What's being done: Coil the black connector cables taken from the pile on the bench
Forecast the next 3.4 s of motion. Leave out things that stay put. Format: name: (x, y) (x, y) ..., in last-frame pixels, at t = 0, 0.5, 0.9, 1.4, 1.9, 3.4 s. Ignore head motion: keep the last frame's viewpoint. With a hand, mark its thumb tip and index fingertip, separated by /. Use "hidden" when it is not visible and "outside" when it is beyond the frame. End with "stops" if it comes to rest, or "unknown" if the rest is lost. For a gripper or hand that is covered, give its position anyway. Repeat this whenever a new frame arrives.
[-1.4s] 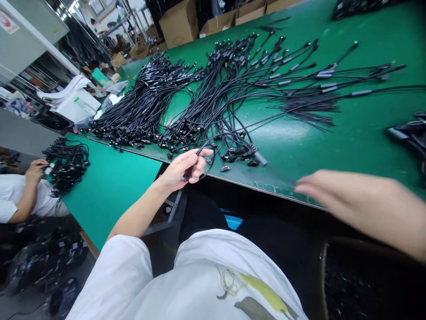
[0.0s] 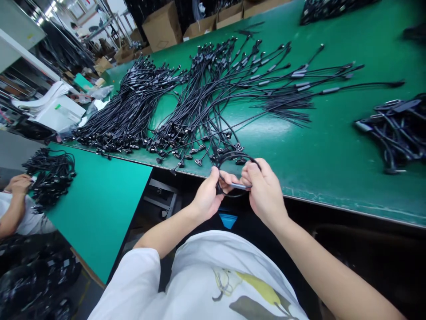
black connector cable with grey sleeve: (236, 175) (238, 173) (233, 178) (240, 190) (248, 193) (252, 176)
left hand: (214, 160)/(224, 180) (214, 166)/(225, 179) (222, 174)/(227, 191) (248, 207)/(241, 214) (250, 196)/(256, 204) (249, 175)/(254, 190)
right hand: (246, 163)/(244, 172) (238, 180)/(248, 172) (245, 158)/(241, 166) (249, 176)/(237, 175) (245, 160)/(245, 174) (242, 156)/(241, 171)

